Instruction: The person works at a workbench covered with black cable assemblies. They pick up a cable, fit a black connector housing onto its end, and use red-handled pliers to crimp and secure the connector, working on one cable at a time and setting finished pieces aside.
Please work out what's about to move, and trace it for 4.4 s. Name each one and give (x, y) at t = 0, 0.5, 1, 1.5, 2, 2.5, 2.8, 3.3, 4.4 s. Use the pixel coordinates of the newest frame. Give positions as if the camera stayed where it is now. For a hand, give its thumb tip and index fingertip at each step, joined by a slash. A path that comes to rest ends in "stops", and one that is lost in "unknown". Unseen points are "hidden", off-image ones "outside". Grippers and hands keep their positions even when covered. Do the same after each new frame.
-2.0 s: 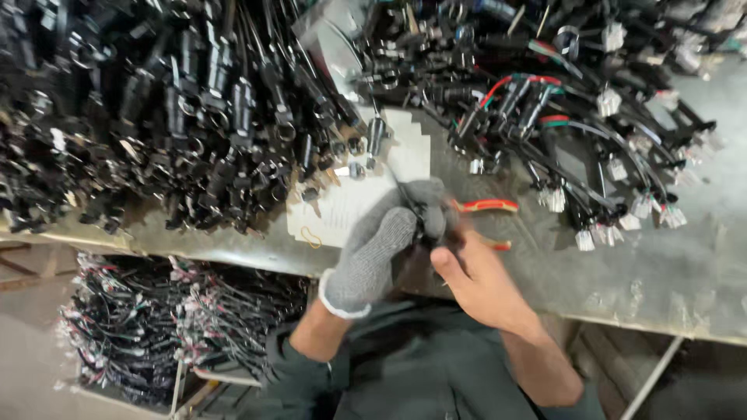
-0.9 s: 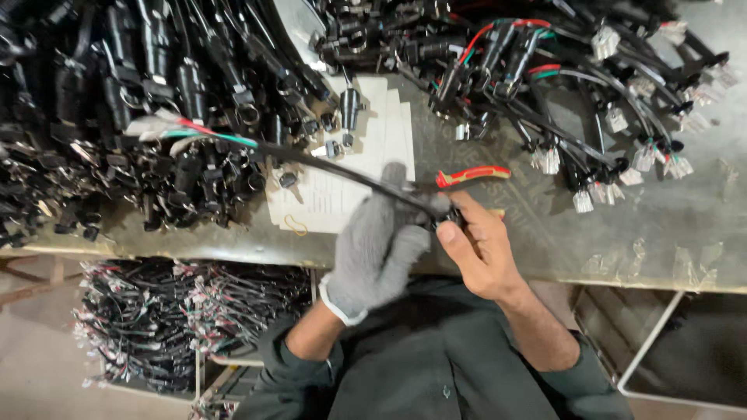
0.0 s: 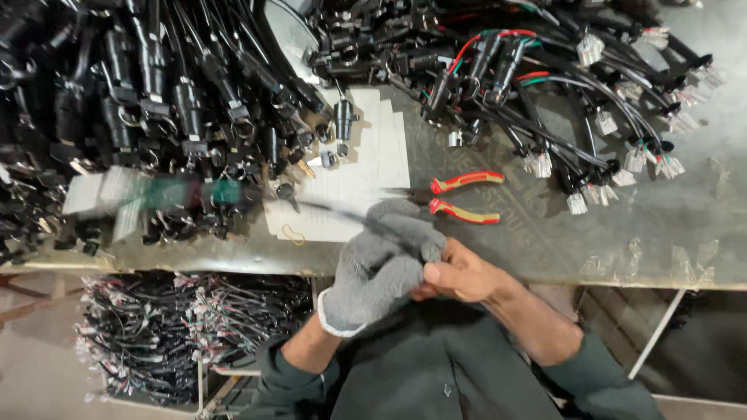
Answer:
red and yellow needle-nose pliers: (446, 196) (446, 196) (484, 214) (432, 236) (431, 233) (449, 241) (442, 250) (460, 254) (463, 211)
black ignition switch cable assembly: (356, 219) (387, 168) (425, 174) (464, 180) (439, 174) (463, 171) (468, 169) (502, 202) hidden
left hand: (422, 275)/(424, 264) (394, 234)/(405, 202) (382, 246)/(408, 220) (395, 258)/(398, 210) (416, 263)/(393, 205) (399, 265)/(399, 211) (414, 254)/(404, 198) (433, 298)/(449, 226) (397, 197)/(396, 156)
right hand: (429, 268)/(397, 255) (424, 267)/(437, 216) (456, 222)/(457, 224) (415, 222)/(433, 215) (433, 240)/(438, 213) (452, 238)/(462, 228) (434, 259)/(451, 234) (411, 229)/(435, 228) (470, 76)/(465, 62)

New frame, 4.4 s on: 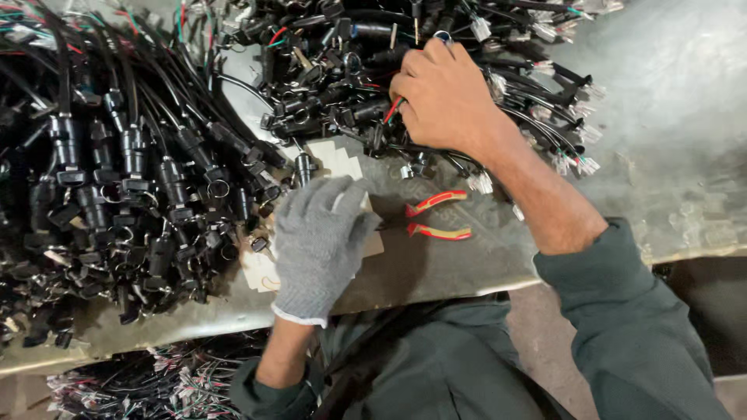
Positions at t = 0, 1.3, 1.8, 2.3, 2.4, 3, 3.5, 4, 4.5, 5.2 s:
black ignition switch cable assembly: (394, 107) (360, 314) (480, 361) (492, 308) (494, 272) (361, 252) (317, 255) (306, 242) (332, 219) (340, 230)
left hand: (370, 218)/(361, 182) (295, 300)/(325, 291) (475, 373)/(466, 330) (461, 341)/(457, 324) (448, 313)/(460, 317) (380, 256)/(380, 232) (395, 264)/(379, 230) (384, 254)/(363, 204) (406, 276)/(390, 224) (411, 278)/(411, 268)
right hand: (412, 108)/(405, 98) (382, 327)/(384, 305) (592, 306)/(531, 346) (683, 228)/(639, 277) (677, 161)/(623, 190) (410, 255)/(409, 215) (419, 253)/(399, 227) (397, 257)/(390, 228) (410, 259)/(403, 264) (419, 284)/(390, 280)

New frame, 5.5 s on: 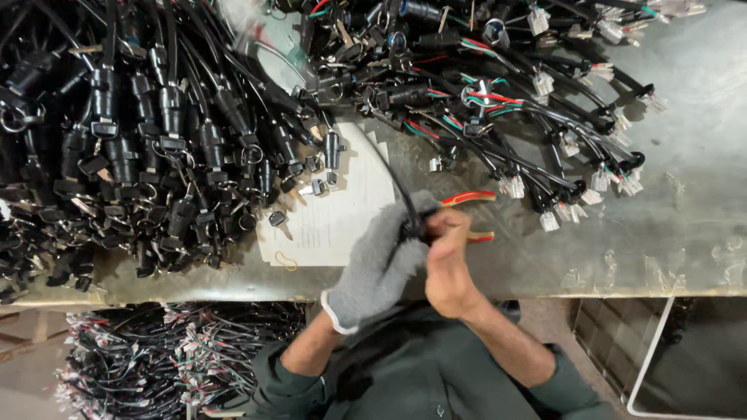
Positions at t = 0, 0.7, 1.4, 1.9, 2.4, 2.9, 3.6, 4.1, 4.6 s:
red and yellow needle-nose pliers: (459, 204) (459, 204) (423, 216) (469, 235) (425, 247) (429, 247) (436, 242) (439, 248) (444, 254)
black ignition switch cable assembly: (399, 189) (474, 210) (391, 179) (431, 198) (433, 212) (430, 194) (434, 178) (436, 172) (466, 211)
left hand: (417, 250)/(416, 201) (395, 256)/(392, 220) (367, 244)/(381, 231) (373, 262)/(400, 243) (384, 287)/(384, 222) (410, 275)/(377, 219) (422, 267)/(387, 209) (403, 253)/(392, 214) (415, 299)/(421, 231)
right hand: (428, 240)/(431, 211) (430, 240)/(414, 222) (402, 247)/(422, 176) (433, 248)/(427, 222) (402, 245)/(417, 234) (422, 257)/(430, 234) (433, 252)/(435, 230) (434, 252)/(441, 235) (409, 255)/(422, 240)

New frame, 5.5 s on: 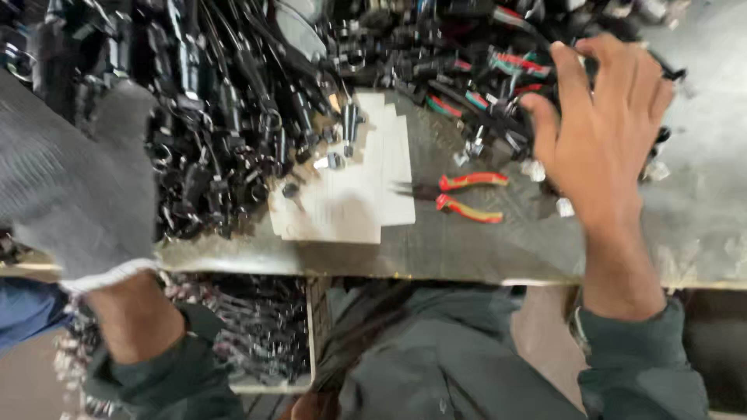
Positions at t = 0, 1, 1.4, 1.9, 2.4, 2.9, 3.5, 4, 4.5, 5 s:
black ignition switch cable assembly: hidden (350, 333) (408, 209) (506, 236) (499, 196) (373, 202) (349, 205) (360, 202) (369, 186) (424, 176)
left hand: (145, 110)/(46, 28) (433, 285)/(443, 252) (374, 192)/(391, 169) (497, 276)/(477, 218) (439, 241)/(461, 238) (409, 211)/(411, 183) (430, 231)/(396, 169) (432, 237)/(426, 190) (432, 241)/(447, 202) (449, 243)/(453, 234)
right hand: (519, 109)/(538, 78) (395, 338)/(381, 310) (421, 228)/(428, 218) (664, 167)/(568, 233) outside/(661, 56) (437, 228)/(435, 191) (456, 231)/(441, 197) (447, 230)/(442, 205) (436, 228)/(419, 210) (442, 246)/(428, 218)

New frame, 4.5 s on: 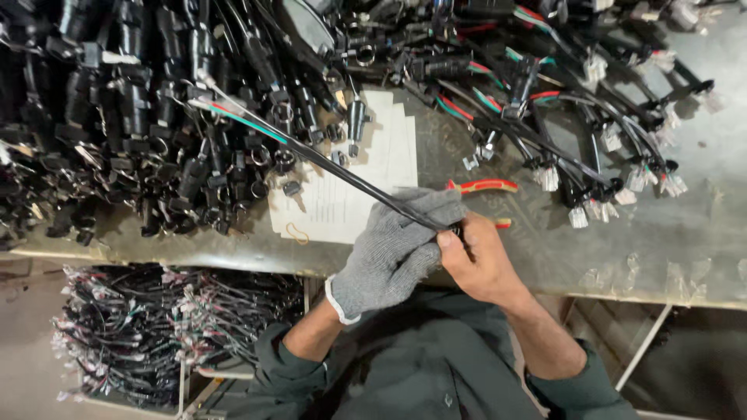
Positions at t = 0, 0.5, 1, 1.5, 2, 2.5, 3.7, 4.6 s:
red and yellow needle-nose pliers: (467, 192) (467, 192) (452, 198) (459, 225) (450, 232) (448, 233) (453, 236) (464, 192)
black ignition switch cable assembly: (371, 191) (429, 183) (381, 143) (466, 175) (473, 193) (453, 172) (465, 184) hidden
left hand: (435, 253)/(452, 214) (452, 257)/(456, 247) (382, 211)/(398, 186) (402, 240)/(415, 206) (397, 273)/(407, 215) (430, 265)/(405, 202) (421, 263)/(409, 200) (406, 218)/(378, 151)
right hand: (439, 237)/(422, 216) (444, 254)/(430, 224) (431, 231)/(462, 185) (445, 227)/(446, 213) (426, 228)/(446, 222) (440, 237)/(444, 214) (430, 228)/(443, 210) (538, 161)/(541, 145)

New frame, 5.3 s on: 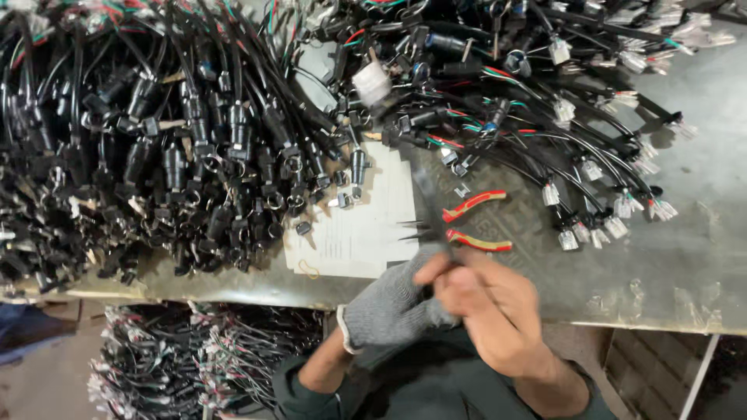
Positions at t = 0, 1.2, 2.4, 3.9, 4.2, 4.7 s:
red and yellow needle-nose pliers: (458, 225) (458, 225) (458, 225) (458, 225) (458, 225) (476, 229)
black ignition switch cable assembly: (441, 233) (464, 264) (376, 218) (416, 230) (410, 189) (443, 200)
left hand: (451, 306)/(445, 261) (409, 298)/(429, 317) (426, 272)/(405, 212) (437, 283)/(442, 275) (423, 253)/(430, 223) (412, 271)/(425, 253)
right hand: (458, 274)/(438, 281) (571, 135)/(503, 175) (446, 276)/(443, 247) (447, 293)/(428, 274) (435, 266)/(442, 246) (472, 243)/(482, 223)

